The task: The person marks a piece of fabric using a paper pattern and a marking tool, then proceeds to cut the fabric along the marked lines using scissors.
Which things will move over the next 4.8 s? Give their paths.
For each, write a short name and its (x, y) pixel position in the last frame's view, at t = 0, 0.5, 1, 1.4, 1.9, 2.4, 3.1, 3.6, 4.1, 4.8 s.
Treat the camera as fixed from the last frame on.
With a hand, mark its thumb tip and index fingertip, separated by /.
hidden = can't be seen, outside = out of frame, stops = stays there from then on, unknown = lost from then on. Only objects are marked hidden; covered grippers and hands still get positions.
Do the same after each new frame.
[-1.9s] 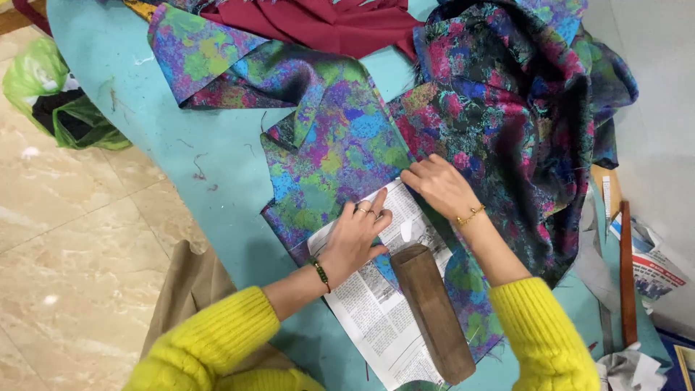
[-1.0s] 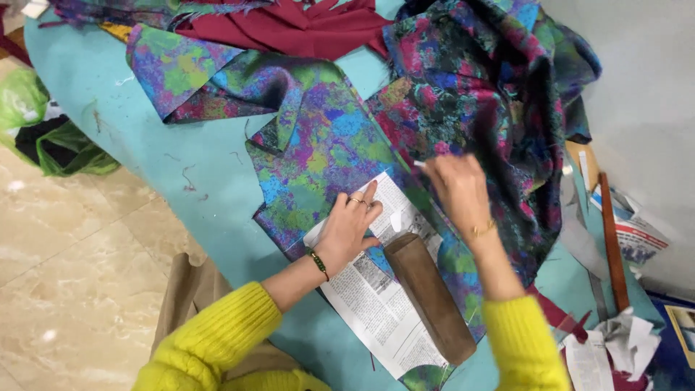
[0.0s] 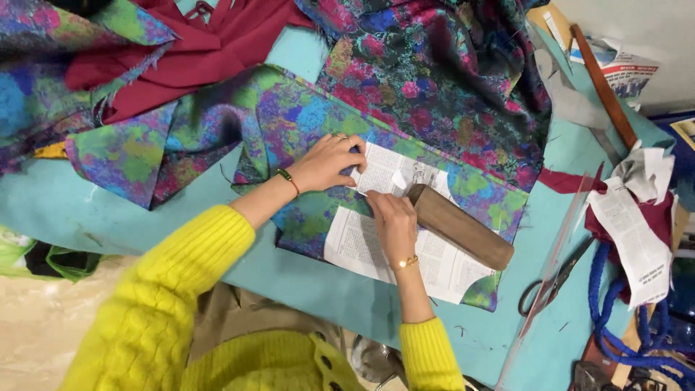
white tailor's chalk: (362, 193) (352, 187) (366, 197) (376, 204) (372, 198) (352, 191) (394, 219) (396, 225) (402, 208) (368, 215)
white tailor's chalk: (400, 179) (400, 179) (400, 179) (400, 179) (400, 179) (400, 179) (400, 179) (401, 179) (401, 197) hidden
left hand: (355, 186)/(356, 173) (354, 186)/(357, 173) (354, 184)/(355, 171) (361, 186)/(356, 172) (366, 188)/(355, 171) (366, 187)/(357, 170) (382, 184)/(382, 165) (392, 187)/(391, 177) (390, 203)/(396, 197) (387, 226)/(378, 222)
right hand: (369, 199)/(366, 195) (362, 194)/(356, 194) (337, 188)/(332, 187) (382, 212)/(379, 210) (382, 208)/(375, 201) (365, 199)/(355, 194) (396, 223)/(397, 221) (396, 225)/(397, 224) (397, 211)/(414, 200) (436, 244)/(462, 209)

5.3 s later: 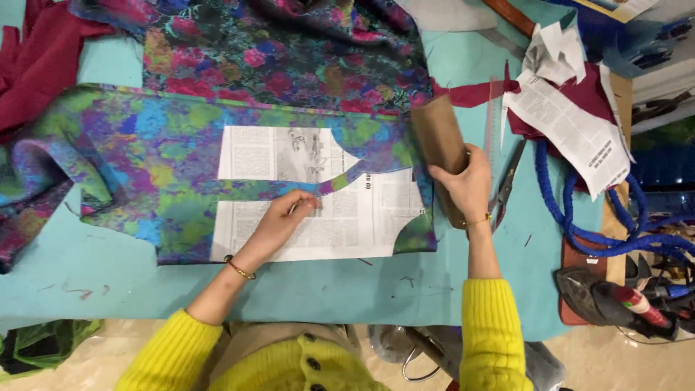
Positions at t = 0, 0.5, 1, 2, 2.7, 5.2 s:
wooden block weight: (445, 155) (459, 140) (464, 144) stops
large newspaper pattern piece: (326, 223) (326, 223) (315, 227) (262, 149) (480, 54) (520, 103)
white tailor's chalk: hidden hidden hidden (185, 240) (161, 276) hidden
left hand: (312, 204)/(319, 205) (281, 213)/(280, 206) (298, 231)/(294, 222) (211, 217)/(209, 213) (146, 250)/(146, 241) (54, 267)/(37, 248)
right hand: (428, 172)/(464, 146) (443, 146)/(474, 130) (375, 195)/(379, 178) (326, 145)/(334, 132) (499, 119)/(508, 108) (494, 245)/(515, 239)

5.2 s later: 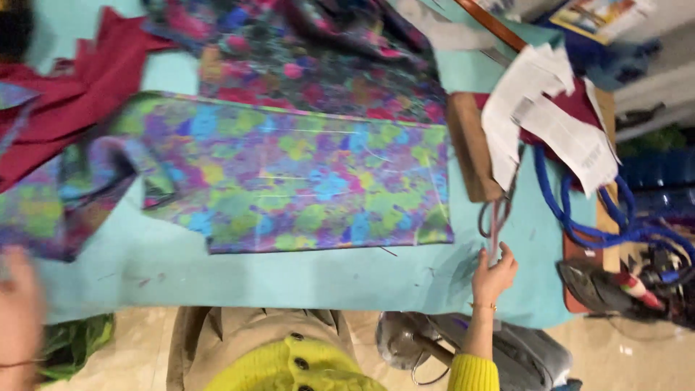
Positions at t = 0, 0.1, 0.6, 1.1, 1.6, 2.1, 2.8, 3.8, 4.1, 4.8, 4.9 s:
long clear ruler: (496, 228) (496, 228) (488, 215) (480, 218) (525, 238) (553, 233) (528, 259) stops
large dark tailor's scissors: (500, 206) (500, 206) (500, 206) (500, 206) (500, 206) (500, 206) (500, 206) (469, 218) (471, 248) (400, 344) (398, 340)
left hand: (67, 246)/(53, 225) (142, 240)/(128, 219) (386, 255)/(388, 238) (381, 250)/(380, 236) (380, 251)/(379, 237) (376, 255)/(378, 237) (368, 255)/(373, 236) (371, 252)/(374, 238) (366, 258)/(380, 244) (365, 252)/(384, 235) (364, 252)/(382, 235)
right hand: (484, 249)/(503, 243) (485, 247)/(501, 240) (471, 227)/(485, 220) (467, 236)/(488, 224) (507, 267)/(531, 262) (494, 218)/(509, 211) (483, 200)/(500, 192) (462, 239)/(479, 230) (459, 275)/(477, 270) (410, 349)/(384, 320) (403, 345)/(385, 318)

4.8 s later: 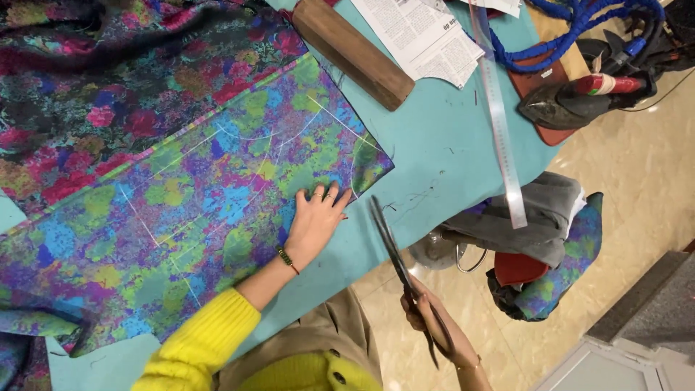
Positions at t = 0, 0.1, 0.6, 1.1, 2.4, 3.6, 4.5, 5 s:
large dark tailor's scissors: (410, 285) (408, 281) (404, 266) (407, 261) (396, 264) (375, 261) (360, 256) (356, 250)
left hand: (342, 212)/(347, 186) (341, 213)/(346, 187) (342, 213)/(346, 187) (344, 213)/(347, 186) (352, 211)/(341, 196) (338, 199)/(345, 201) (343, 202)/(342, 200) (344, 195)/(340, 198)
right hand: (417, 291)/(389, 269) (411, 288)/(389, 267) (402, 273)/(386, 255) (407, 266)/(391, 250) (397, 264)/(376, 270) (373, 259)/(367, 281) (362, 250)/(340, 267) (357, 244)/(338, 260)

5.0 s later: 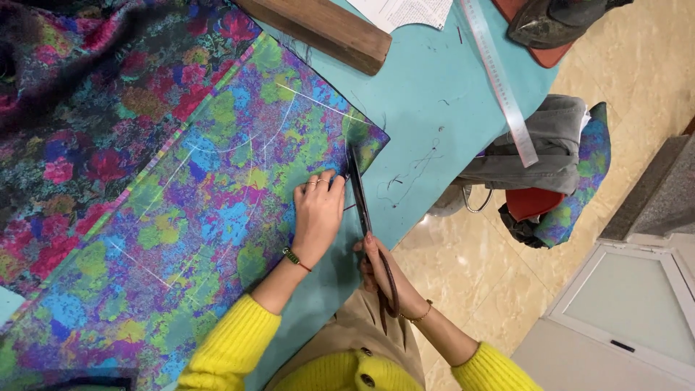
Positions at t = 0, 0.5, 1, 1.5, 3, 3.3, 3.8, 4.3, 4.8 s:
large dark tailor's scissors: (369, 237) (361, 233) (354, 229) (343, 226) (334, 215) (332, 209) (329, 206) (331, 197) (332, 194)
left hand: (342, 184)/(339, 188) (339, 186)/(334, 189) (330, 181)/(328, 190) (325, 184)/(323, 188) (314, 180)/(315, 186) (311, 176)/(313, 185) stops
right hand: (370, 234)/(353, 251) (362, 231)/(343, 254) (354, 226)/(335, 245) (341, 224)/(327, 242) (334, 209)/(318, 229) (330, 202)/(319, 222) (331, 200)/(315, 219) (329, 192)/(320, 211) (330, 185)/(323, 218)

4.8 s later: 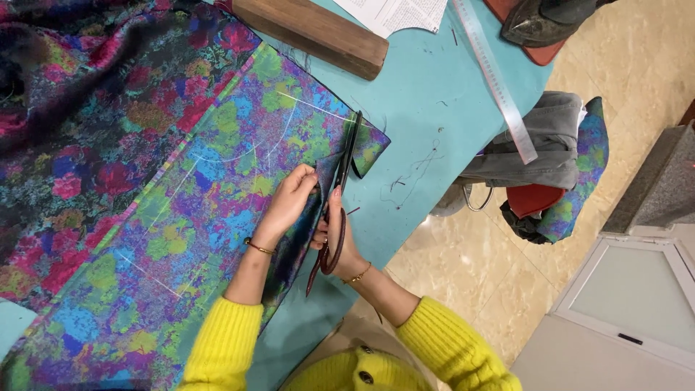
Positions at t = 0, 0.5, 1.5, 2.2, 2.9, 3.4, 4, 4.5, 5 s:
large dark tailor's scissors: (337, 195) (341, 195) (450, 167) (424, 140) (418, 137) (415, 136) (398, 130) (388, 127) (384, 126)
multicolored floral fabric: (218, 225) (218, 224) (230, 235) stops
left hand: (312, 178)/(316, 184) (316, 178)/(318, 184) (334, 165)/(320, 145) (339, 160)/(313, 137) stops
right hand: (334, 188)/(329, 220) (341, 188)/(331, 216) (473, 159)/(438, 163) (420, 139)/(402, 156) (417, 137)/(399, 151) (412, 138)/(408, 159) (395, 133)/(395, 153) (387, 130)/(389, 150) (383, 131)/(386, 150)

